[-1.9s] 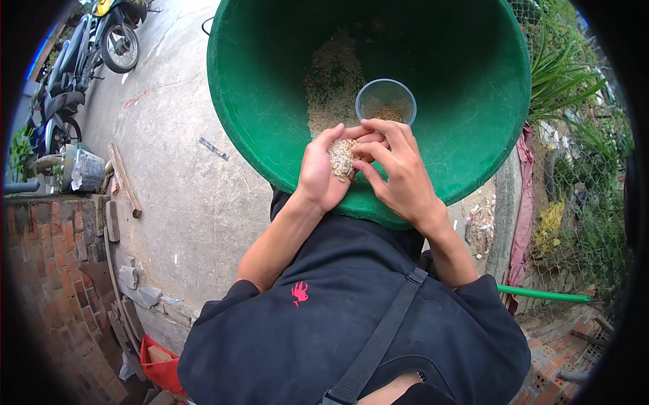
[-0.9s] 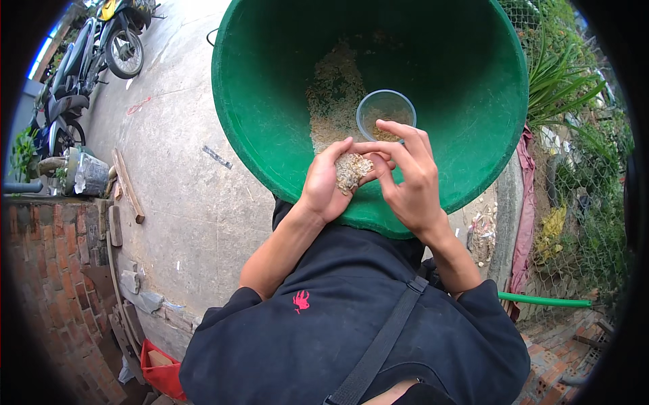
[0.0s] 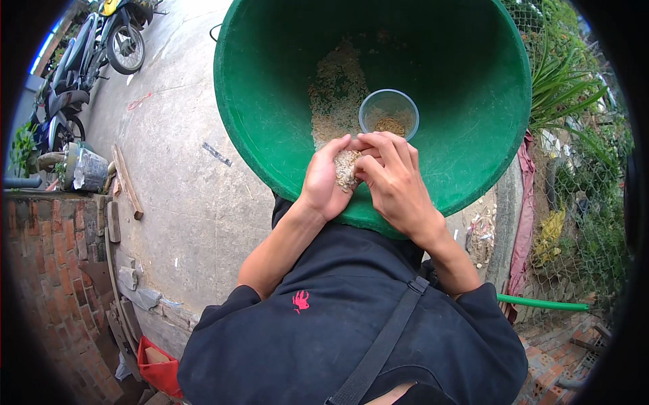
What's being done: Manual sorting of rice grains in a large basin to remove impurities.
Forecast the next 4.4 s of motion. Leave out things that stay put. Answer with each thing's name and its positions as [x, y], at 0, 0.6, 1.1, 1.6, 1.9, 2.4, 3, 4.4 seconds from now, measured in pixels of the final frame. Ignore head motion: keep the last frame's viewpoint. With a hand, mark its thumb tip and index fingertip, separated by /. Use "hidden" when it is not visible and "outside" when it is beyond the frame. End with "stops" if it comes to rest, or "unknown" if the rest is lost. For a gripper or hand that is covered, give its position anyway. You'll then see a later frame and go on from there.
left hand: [343, 136]/[367, 139] [348, 138]/[381, 146] [349, 139]/[381, 149] [350, 139]/[379, 149] [348, 139]/[379, 149] [344, 141]/[366, 139] stops
right hand: [366, 174]/[363, 166] [391, 153]/[389, 155] [388, 153]/[384, 154] [410, 126]/[410, 120] [391, 146]/[390, 137] [366, 186]/[364, 174] [367, 178]/[366, 171] [366, 192]/[359, 183]

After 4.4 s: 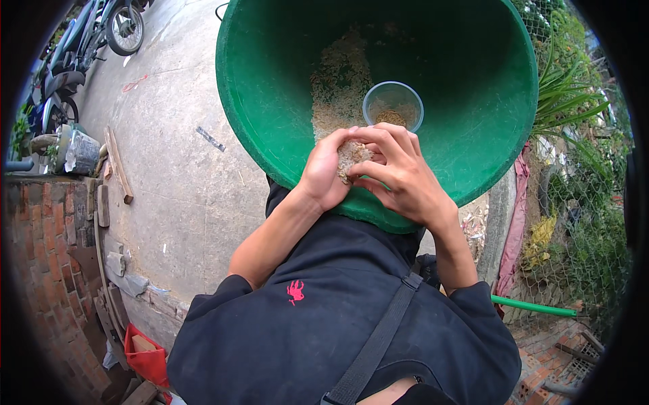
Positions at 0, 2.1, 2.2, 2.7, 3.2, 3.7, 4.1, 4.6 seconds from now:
left hand: [348, 128]/[370, 128] [344, 126]/[374, 129] [345, 125]/[372, 130] [347, 126]/[374, 132] [352, 126]/[382, 135] [352, 126]/[381, 138] [354, 128]/[382, 138] [354, 131]/[369, 136]
right hand: [365, 183]/[360, 173] [376, 163]/[375, 151] [375, 164]/[375, 153] [374, 154]/[373, 146] [389, 144]/[384, 145] [391, 143]/[382, 140] [404, 126]/[404, 115] [362, 165]/[364, 152]

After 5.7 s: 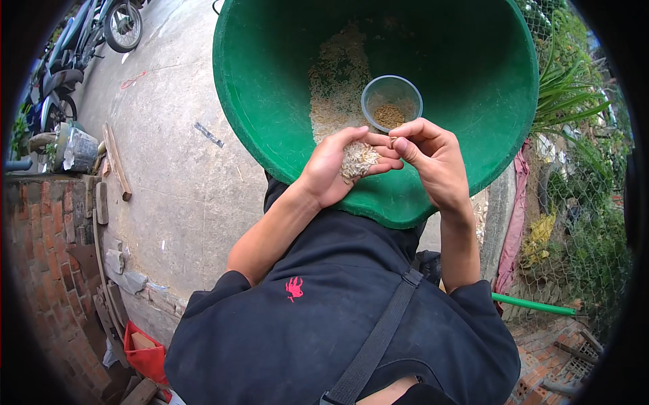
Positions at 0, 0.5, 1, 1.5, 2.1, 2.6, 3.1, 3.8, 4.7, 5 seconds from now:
left hand: [359, 127]/[390, 142] [357, 127]/[388, 141] [353, 124]/[378, 132] [355, 124]/[377, 127] [356, 124]/[375, 130] [354, 123]/[373, 130] [353, 124]/[375, 131] [355, 124]/[372, 133] [352, 121]/[382, 135] [347, 120]/[370, 125]
right hand: [396, 139]/[389, 133] [396, 133]/[393, 122] [373, 149]/[371, 130] [364, 162]/[365, 143] [366, 159]/[370, 151] [373, 149]/[374, 144] [380, 147]/[377, 144] [378, 146]/[376, 144] [383, 133]/[379, 122] [368, 152]/[367, 138]

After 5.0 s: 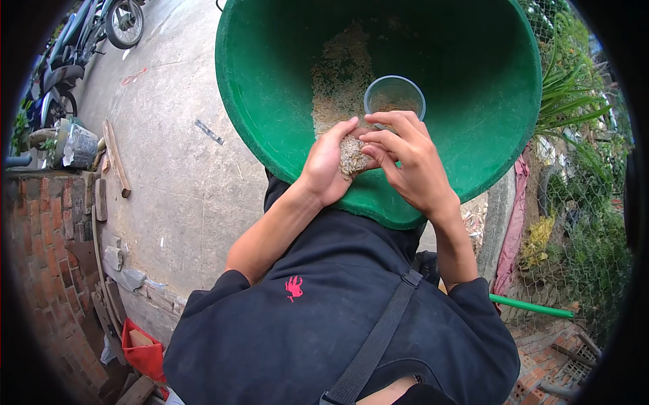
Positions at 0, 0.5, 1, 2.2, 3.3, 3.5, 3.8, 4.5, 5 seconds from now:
left hand: [349, 119]/[373, 124] [352, 119]/[371, 123] [353, 119]/[373, 130] [360, 119]/[379, 135] [358, 121]/[386, 136] [352, 116]/[376, 126] [356, 120]/[377, 124] [355, 122]/[376, 128] [354, 122]/[381, 132]
right hand: [370, 151]/[370, 137] [365, 159]/[368, 146] [375, 148]/[375, 143] [388, 134]/[377, 141] [397, 121]/[392, 108] [371, 145]/[375, 133] [366, 158]/[367, 146] [378, 144]/[374, 142] [381, 139]/[377, 125]

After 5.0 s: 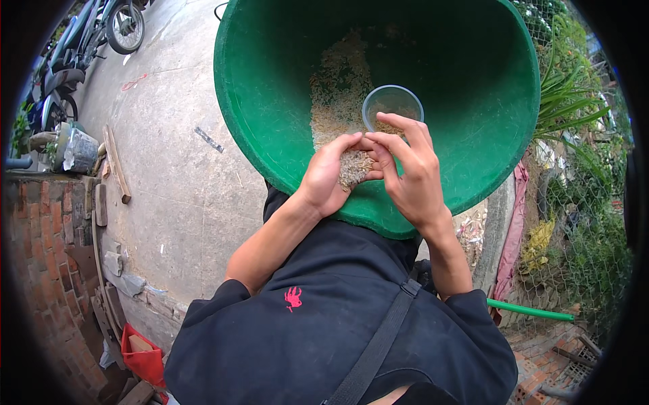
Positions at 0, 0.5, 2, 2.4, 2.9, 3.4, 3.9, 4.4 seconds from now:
left hand: [353, 133]/[379, 143] [354, 132]/[383, 144] [354, 132]/[375, 143] [355, 132]/[385, 146] [356, 133]/[385, 147] [355, 133]/[383, 146] [343, 128]/[372, 131] [349, 131]/[373, 137]
right hand: [380, 150]/[375, 136] [397, 144]/[391, 126] [379, 153]/[380, 147] [394, 137]/[397, 136] [412, 132]/[405, 135] [409, 129]/[411, 129] [368, 163]/[368, 152] [366, 167]/[367, 156]

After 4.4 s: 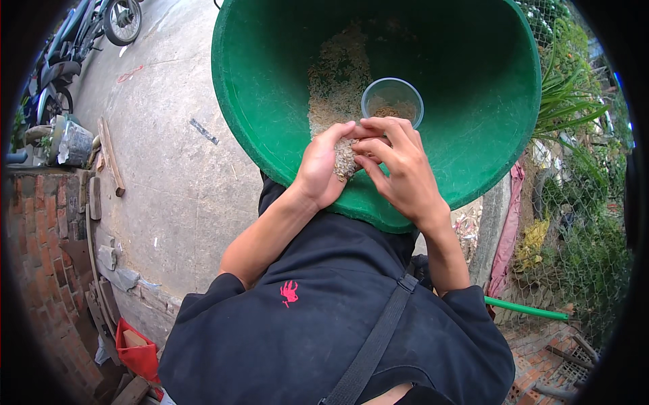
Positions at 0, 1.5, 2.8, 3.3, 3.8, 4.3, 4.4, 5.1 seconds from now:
right hand: [364, 160]/[365, 148] [412, 123]/[417, 102] [369, 154]/[369, 138] [367, 153]/[371, 145] [378, 147]/[382, 144] [445, 120]/[431, 116] [445, 120]/[432, 117] [420, 150]/[402, 135]

